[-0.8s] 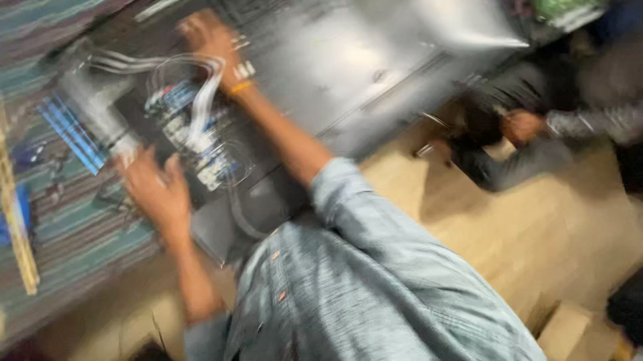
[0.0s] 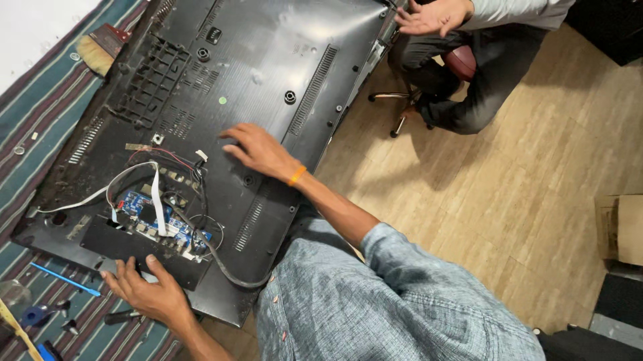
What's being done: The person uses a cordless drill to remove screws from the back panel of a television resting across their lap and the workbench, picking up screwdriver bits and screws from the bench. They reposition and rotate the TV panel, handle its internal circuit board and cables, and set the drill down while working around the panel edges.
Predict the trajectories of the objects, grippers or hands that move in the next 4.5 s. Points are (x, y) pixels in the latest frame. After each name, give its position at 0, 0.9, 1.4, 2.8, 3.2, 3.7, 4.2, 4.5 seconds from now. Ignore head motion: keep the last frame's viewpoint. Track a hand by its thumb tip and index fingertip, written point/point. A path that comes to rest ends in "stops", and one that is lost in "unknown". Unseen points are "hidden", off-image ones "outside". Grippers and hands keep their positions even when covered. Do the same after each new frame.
left hand: (149, 257)/(136, 262) (151, 256)/(133, 259) (151, 256)/(133, 260) (283, 236)/(272, 213) (288, 249)/(279, 214) (290, 235)/(281, 201) (300, 240)/(299, 207) (293, 254)/(283, 220)
right hand: (226, 149)/(223, 135) (243, 136)/(242, 122) (240, 143)/(240, 128) (198, 266)/(177, 248) (201, 340)/(177, 331) outside/(181, 360) outside/(192, 344) (212, 331)/(204, 312)

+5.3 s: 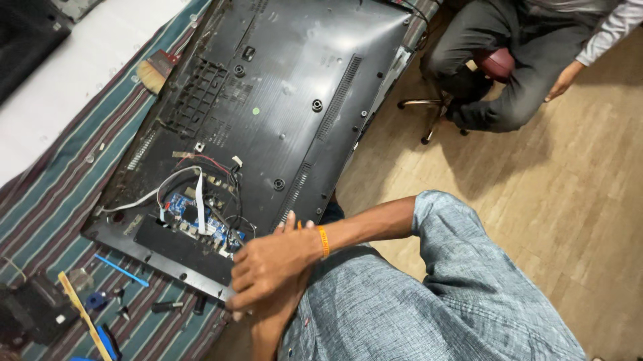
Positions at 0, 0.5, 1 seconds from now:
right hand: (237, 323)/(224, 311) (262, 303)/(241, 297) (250, 324)/(235, 318)

